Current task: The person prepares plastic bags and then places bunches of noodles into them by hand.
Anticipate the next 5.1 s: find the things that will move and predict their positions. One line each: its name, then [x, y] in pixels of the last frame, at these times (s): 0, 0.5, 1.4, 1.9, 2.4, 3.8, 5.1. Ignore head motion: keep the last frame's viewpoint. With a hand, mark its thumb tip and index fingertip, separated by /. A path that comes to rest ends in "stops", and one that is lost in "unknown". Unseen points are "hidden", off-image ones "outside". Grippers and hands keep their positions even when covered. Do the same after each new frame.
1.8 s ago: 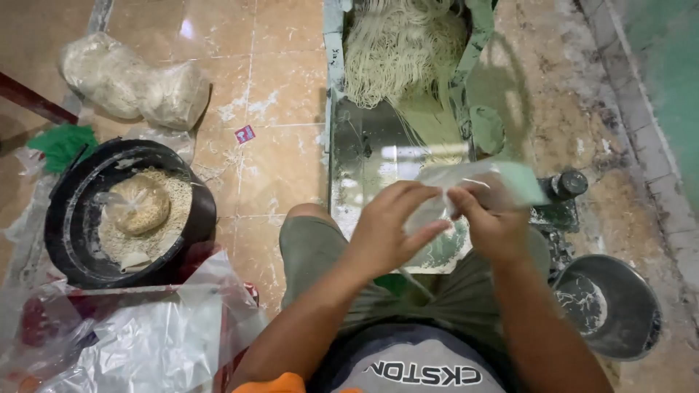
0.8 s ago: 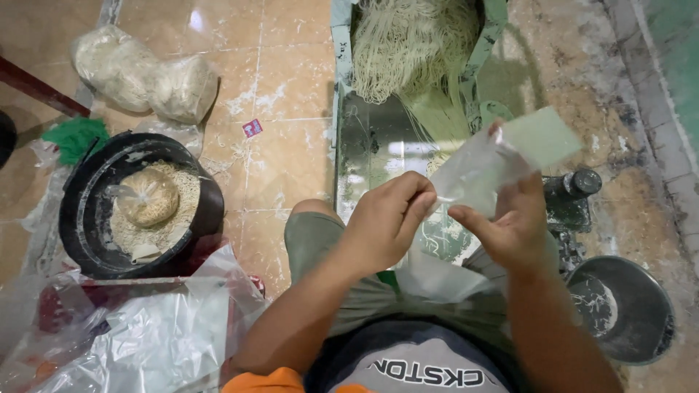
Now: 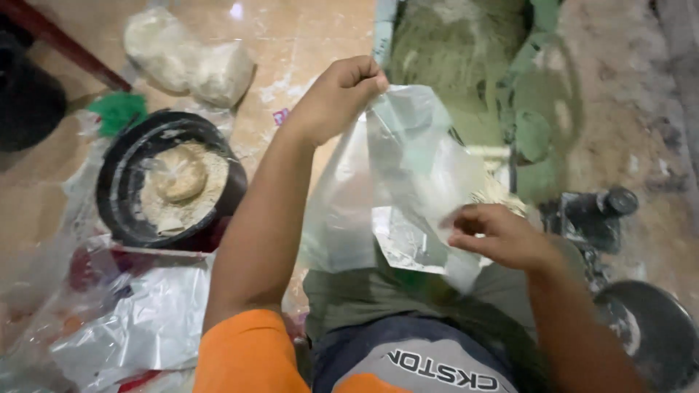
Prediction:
clear plastic bag: [393, 180] [415, 185] [455, 231] [465, 243] [497, 252] [497, 239] [469, 212]
left hand: [384, 79]/[374, 95] [431, 120]/[422, 87] [415, 239]/[429, 211] [444, 227]/[438, 236] [464, 233]/[466, 235] [472, 232]/[475, 231] [475, 219]/[479, 226]
right hand: [448, 241]/[442, 229] [442, 247]/[427, 248] [447, 248]/[444, 263] [450, 250]/[472, 275] [477, 245]/[495, 290] [550, 227]/[499, 263] [486, 225]/[484, 229]

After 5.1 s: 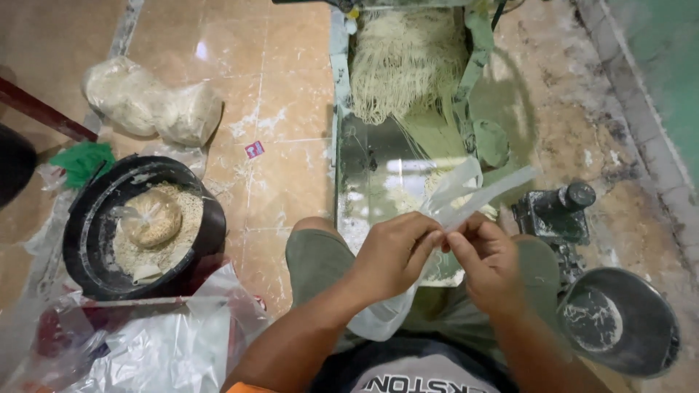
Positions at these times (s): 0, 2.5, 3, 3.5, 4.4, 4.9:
bunch of fresh noodles: [406, 68] [421, 86] [411, 119] [411, 119] hidden hidden
left hand: [440, 230]/[445, 236] [332, 252]/[332, 236] [187, 171]/[189, 174] [221, 23]/[235, 19] outside outside
right hand: [454, 234]/[453, 238] [443, 92]/[429, 80] [442, 61]/[468, 61] outside unknown

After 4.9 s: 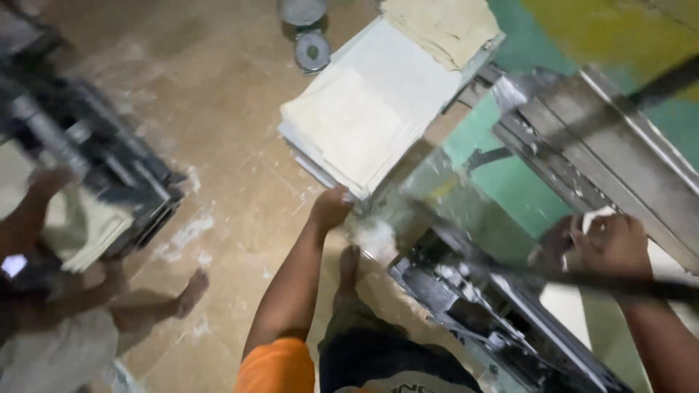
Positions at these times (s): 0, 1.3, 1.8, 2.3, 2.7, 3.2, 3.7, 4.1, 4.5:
short dough sheet: [617, 300] [677, 323] outside outside outside outside outside outside outside
long dough sheet: [344, 126] [341, 83] [534, 22] outside [653, 201] outside [660, 289] outside outside
left hand: [353, 200]/[350, 188] [404, 97]/[395, 88] outside outside outside outside outside outside outside
right hand: [571, 226]/[593, 230] [596, 299]/[627, 270] [626, 293]/[657, 270] [663, 316]/[677, 283] [640, 314]/[640, 312] outside outside outside outside

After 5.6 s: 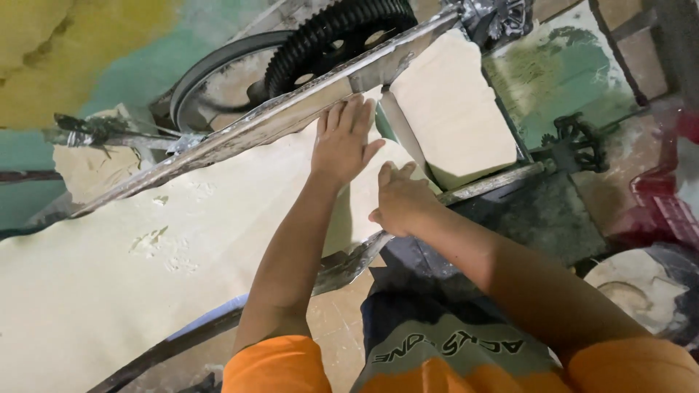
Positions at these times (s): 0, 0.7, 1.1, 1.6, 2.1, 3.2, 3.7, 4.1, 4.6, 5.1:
long dough sheet: [197, 246] [203, 234] [208, 230] [208, 230] [215, 235] [300, 197] [393, 156] hidden hidden hidden
left hand: [385, 136]/[369, 104] [400, 139]/[383, 106] [409, 140]/[390, 104] [387, 151]/[374, 118] [249, 193]/[214, 168] [348, 175]/[298, 173] [376, 154]/[346, 163] outside/[692, 61] [660, 161]/[634, 167] [485, 126]/[467, 152]
right hand: [371, 212]/[390, 166] [386, 194]/[401, 166] [383, 209]/[398, 170] [378, 204]/[393, 170] [424, 207]/[421, 179] outside outside outside outside [493, 86]/[466, 85]

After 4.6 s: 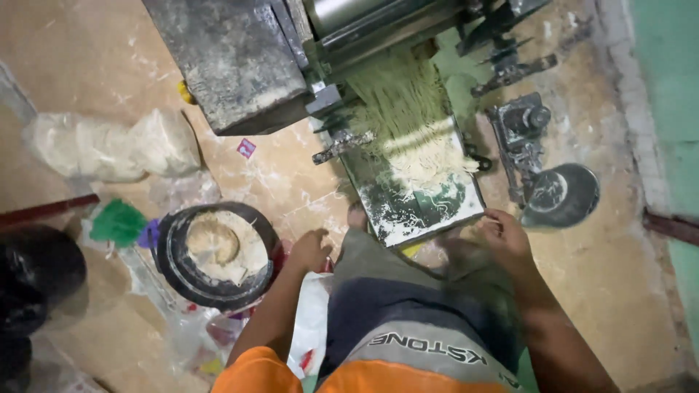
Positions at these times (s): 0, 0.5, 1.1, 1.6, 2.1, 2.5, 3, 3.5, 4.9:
bunch of fresh noodles: [413, 126] [413, 126] [386, 99] [386, 103] [424, 159] stops
left hand: [330, 245]/[328, 232] [378, 104]/[352, 85] [348, 65]/[355, 68] [382, 125]/[356, 122] [341, 198]/[325, 185] [306, 278]/[302, 276] [311, 291]/[293, 297] [307, 302]/[306, 305] [434, 246]/[429, 242]
right hand: [479, 227]/[485, 212] [418, 106]/[424, 82] [377, 60]/[392, 25] [401, 117]/[423, 91] [438, 159]/[449, 132] [475, 200]/[482, 184] [457, 217]/[456, 202] [454, 229]/[455, 216] [517, 214]/[530, 199]

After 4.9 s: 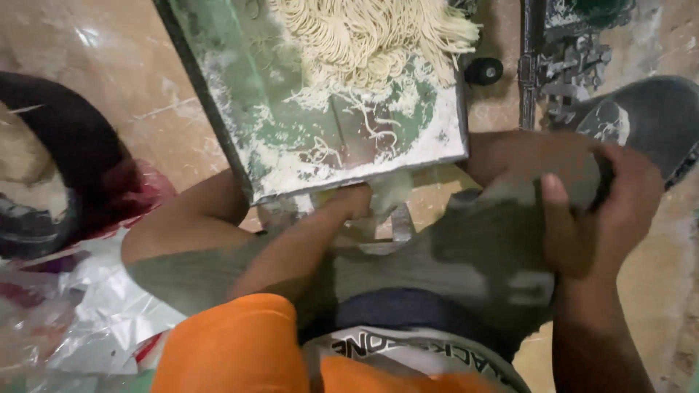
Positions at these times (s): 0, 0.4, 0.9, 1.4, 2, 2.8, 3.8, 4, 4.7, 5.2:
clear plastic bag: [388, 191] [316, 246] [30, 342] [76, 352] hidden hidden hidden hidden hidden hidden
clear plastic bag: [93, 311] [93, 311] [93, 311] [108, 310] [81, 346] outside [236, 338] [227, 366] outside outside
left hand: [369, 215]/[364, 207] [243, 235]/[251, 232] [45, 371]/[32, 363] [162, 277]/[122, 302] [134, 270]/[139, 268] outside [112, 300]/[69, 273] [321, 338]/[268, 283] outside outside
right hand: [550, 180]/[597, 145] [503, 200]/[545, 164] unknown

